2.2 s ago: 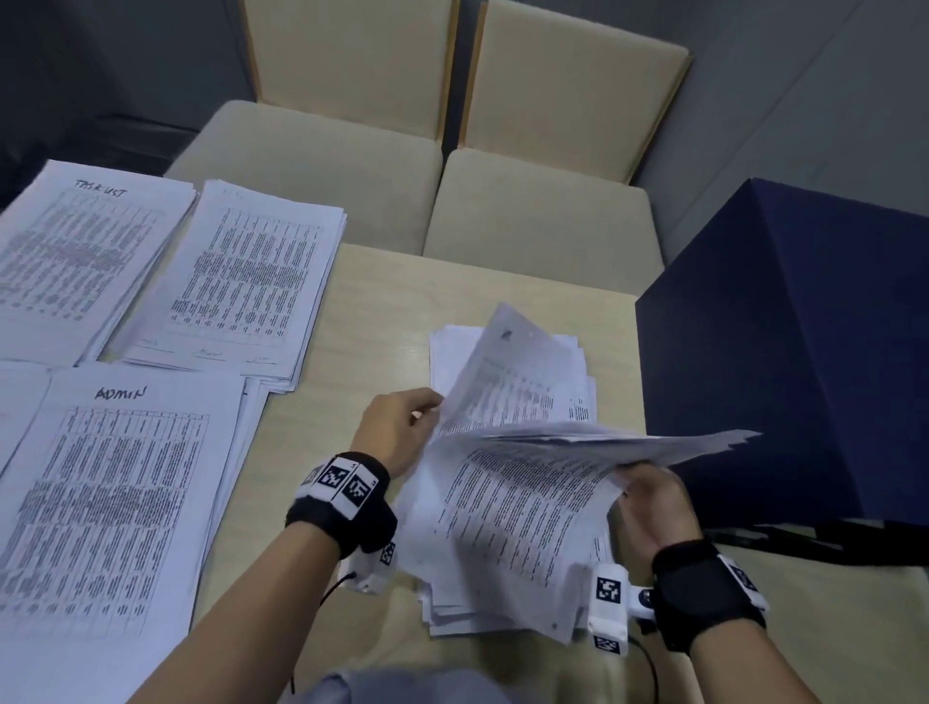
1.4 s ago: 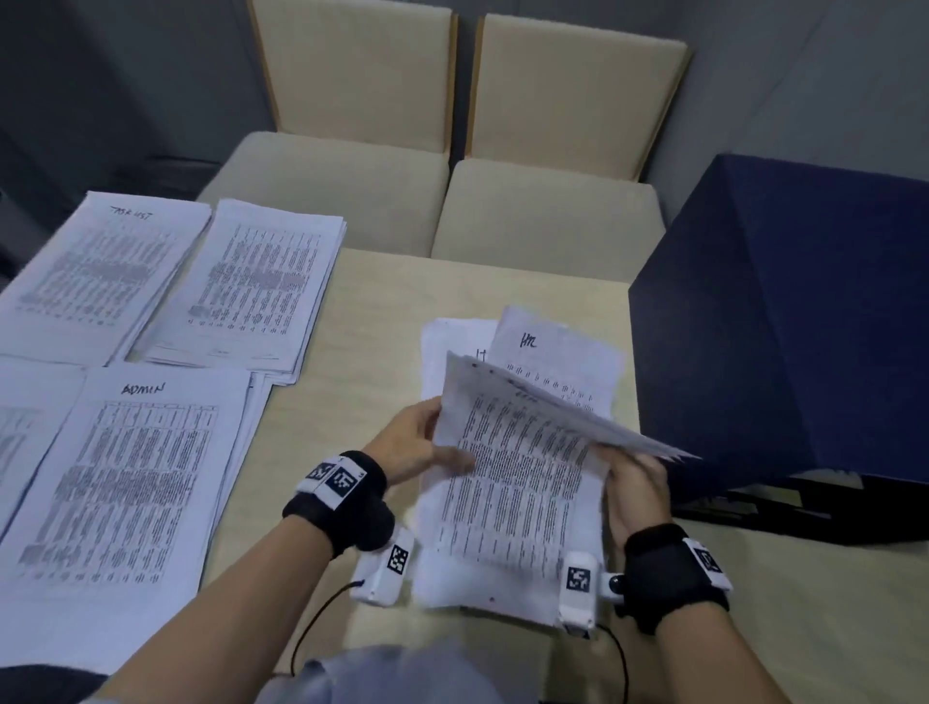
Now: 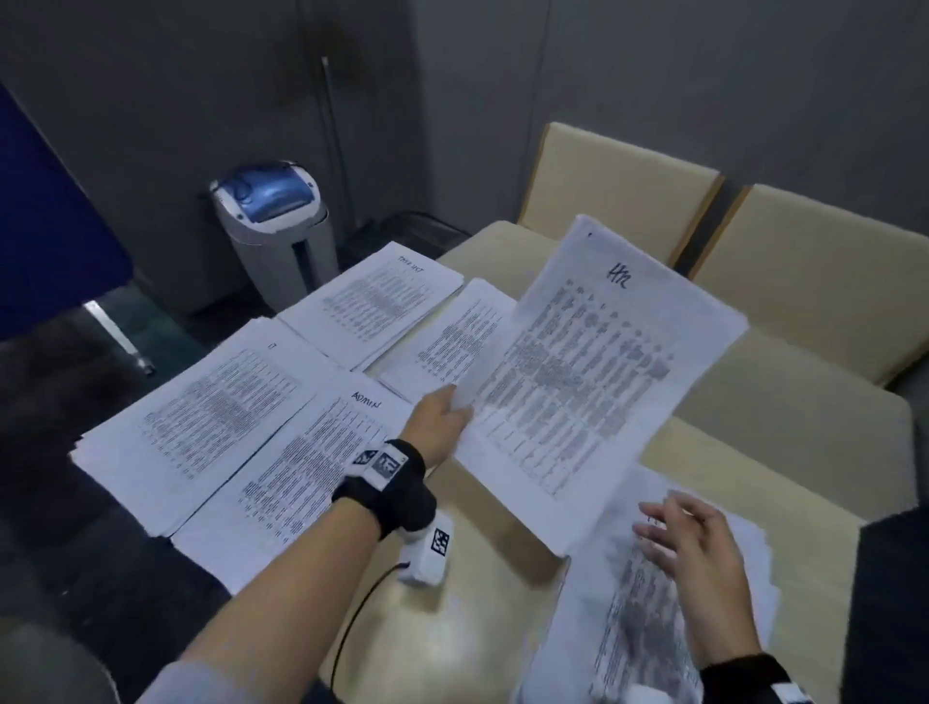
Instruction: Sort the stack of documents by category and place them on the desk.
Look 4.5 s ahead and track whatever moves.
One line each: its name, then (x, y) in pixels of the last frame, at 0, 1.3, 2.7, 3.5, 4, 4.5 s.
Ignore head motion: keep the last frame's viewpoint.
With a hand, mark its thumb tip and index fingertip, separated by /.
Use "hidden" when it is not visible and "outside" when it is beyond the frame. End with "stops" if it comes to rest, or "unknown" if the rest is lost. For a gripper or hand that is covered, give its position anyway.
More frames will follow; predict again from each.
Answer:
sheaf of papers marked HR in black: (578, 380) (478, 358) stops
sheaf of papers marked IT: (646, 602) (646, 602) (683, 679) (670, 660) (671, 653) (667, 668)
left hand: (473, 405)/(475, 402) (580, 544)/(560, 551) (561, 547)/(550, 541) (561, 549)/(590, 550) (581, 511)/(561, 532) (572, 550)/(556, 547)
right hand: (675, 500)/(671, 497) (739, 663)/(752, 667) outside (762, 671)/(757, 666) (774, 686)/(764, 683) (771, 691)/(772, 663)

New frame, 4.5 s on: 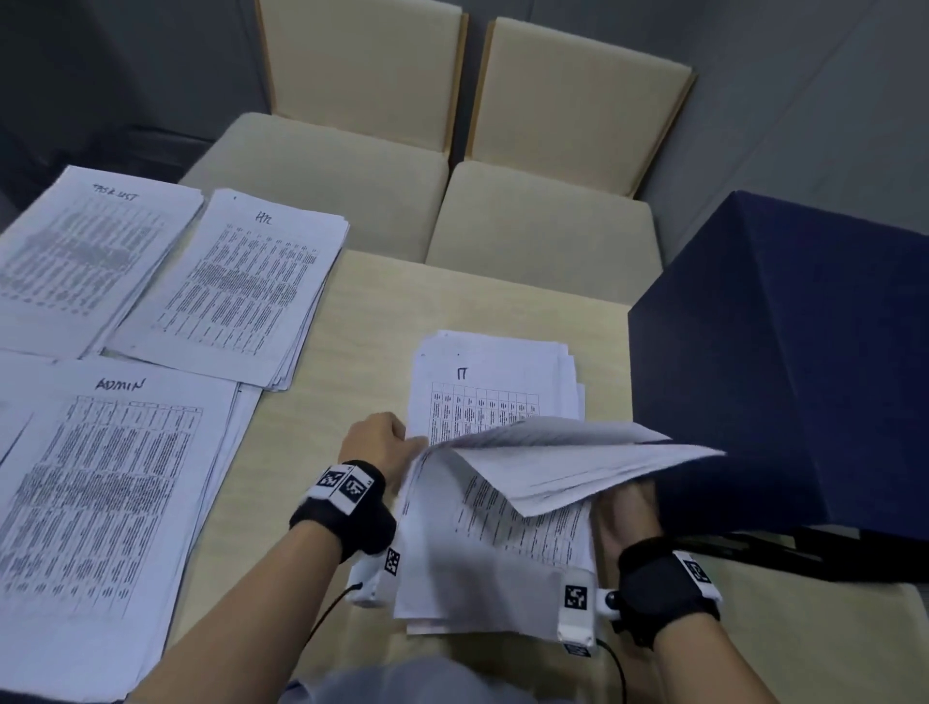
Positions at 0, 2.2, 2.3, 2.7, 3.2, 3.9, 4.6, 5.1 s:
left hand: (418, 436)/(401, 442) (406, 401)/(385, 416) (411, 398)/(395, 424) (434, 392)/(419, 404) (407, 407)/(435, 395) (410, 394)/(406, 408) (434, 436)/(451, 435) (409, 435)/(408, 438)

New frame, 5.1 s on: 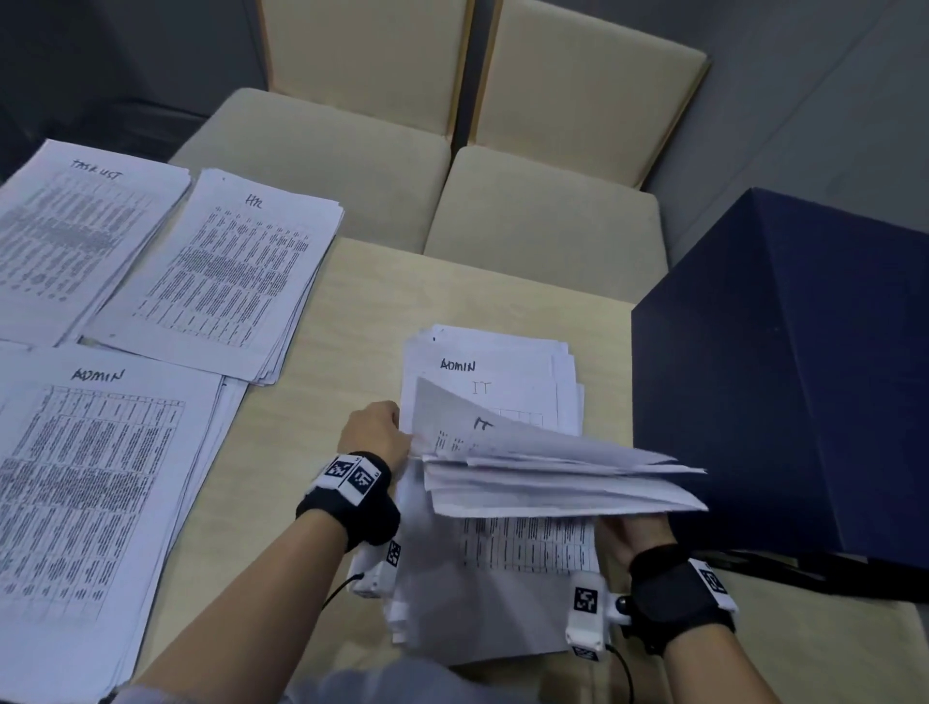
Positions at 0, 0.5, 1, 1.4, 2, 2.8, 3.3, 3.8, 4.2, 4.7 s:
sheaf of papers marked IT: (515, 501) (503, 493) (501, 424) (515, 342) (309, 342) outside outside stops
sheaf of papers marked ADMIN: hidden hidden hidden (486, 435) (486, 435) (486, 435) (486, 435) (486, 435) (486, 435) (506, 462)
left hand: (400, 435)/(399, 439) (401, 391)/(407, 404) (439, 403)/(424, 363) (438, 337)/(400, 297) (155, 384)/(157, 365) outside outside (157, 395)/(164, 398) (409, 466)/(396, 461) (418, 439)/(393, 451)
right hand: (596, 470)/(594, 463) (588, 432)/(569, 425) (556, 415)/(561, 394) (563, 368)/(581, 336) (310, 350)/(324, 326) (294, 486)/(304, 485) (310, 508)/(314, 515) (496, 457)/(493, 462) (542, 480)/(563, 469) (589, 478)/(589, 476)

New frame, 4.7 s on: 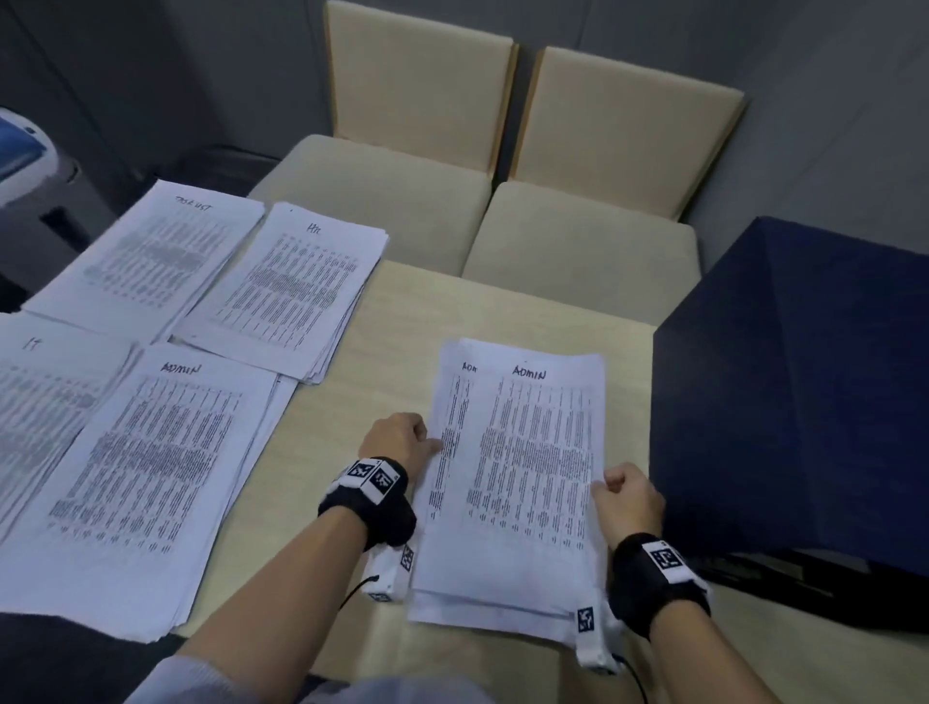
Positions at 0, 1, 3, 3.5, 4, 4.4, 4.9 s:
sheaf of papers marked ADMIN: (523, 467) (530, 480) (530, 497) (527, 490) (527, 498) (524, 487) (511, 489)
left hand: (441, 438)/(417, 446) (419, 421)/(424, 408) (430, 429)/(452, 430) (430, 404)/(410, 423) (428, 438)/(446, 435) (428, 417)/(413, 426) (423, 440)/(445, 429)
right hand: (601, 487)/(600, 484) (576, 491)/(585, 468) unknown

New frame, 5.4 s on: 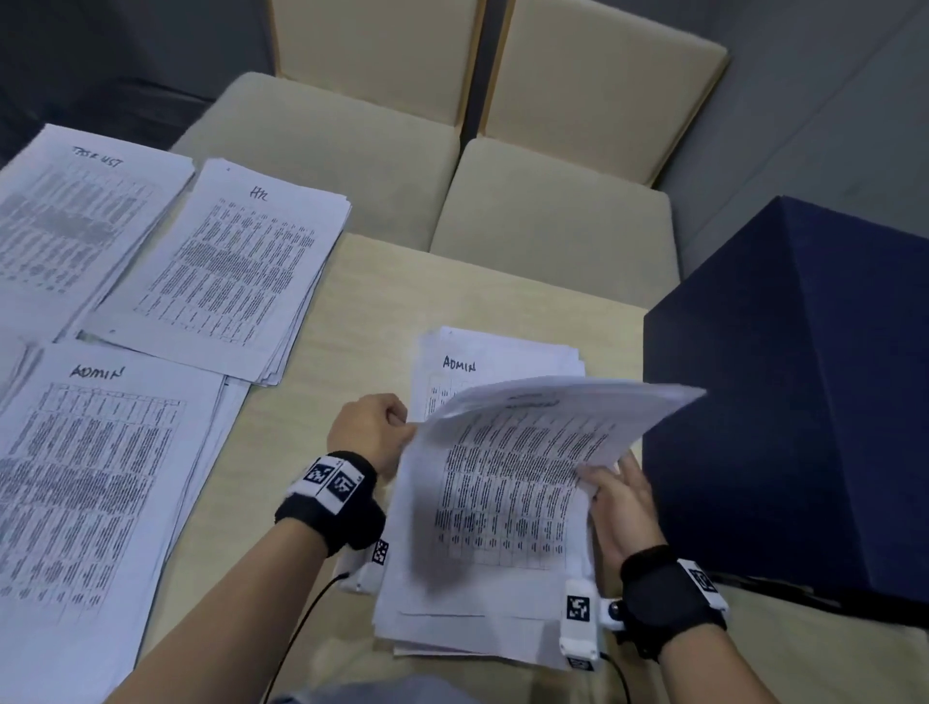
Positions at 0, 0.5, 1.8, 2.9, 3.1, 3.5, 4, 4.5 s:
sheaf of papers marked ADMIN: (505, 486) (518, 484) (503, 501) (510, 498) (520, 491) (525, 511) (539, 499) (518, 515)
left hand: (411, 423)/(405, 427) (405, 384)/(390, 406) (397, 421)/(381, 412) (403, 417)/(413, 398) (419, 434)/(430, 425) (415, 427)/(439, 418) (450, 434)/(435, 419) (438, 451)/(470, 434)
right hand: (577, 476)/(585, 449) (601, 492)/(586, 470) (591, 482)/(587, 473) (629, 497)/(628, 490) (626, 497)/(626, 489) (602, 488)/(607, 491) (602, 504)/(598, 482) (602, 482)/(594, 467)

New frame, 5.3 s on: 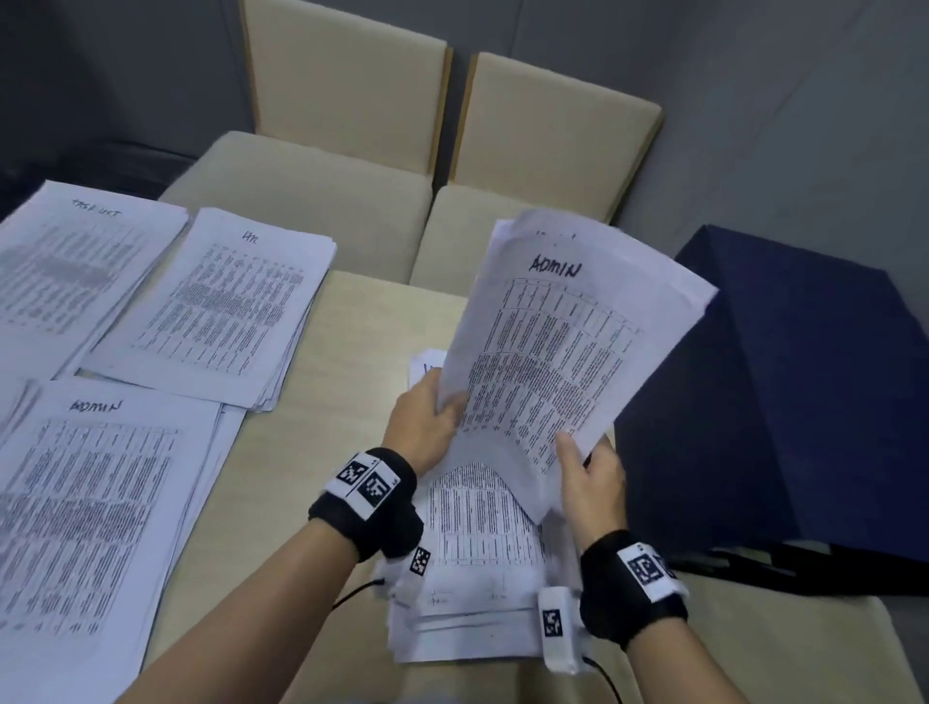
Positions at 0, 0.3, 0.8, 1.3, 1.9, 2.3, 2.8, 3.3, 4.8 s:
sheaf of papers marked ADMIN: (559, 363) (525, 346) (352, 409) (84, 524) (57, 530) stops
sheaf of papers marked HR in blue: (479, 523) (479, 523) (479, 523) (479, 523) (479, 523) (479, 523) (532, 468) (544, 455) (557, 497)
left hand: (469, 391)/(459, 385) (448, 400)/(428, 384) (218, 515)/(218, 487) outside (288, 457)/(286, 462) (417, 470)/(399, 448) (428, 439)/(413, 438) (412, 431)/(398, 452) (407, 445)/(425, 446)
right hand: (563, 431)/(564, 418) (570, 405)/(586, 391) (464, 460)/(435, 488) (436, 579)/(435, 585) (523, 553)/(521, 560) (542, 500)/(570, 481) (558, 462)/(572, 480) (567, 448)/(591, 431) (569, 456)/(563, 440)

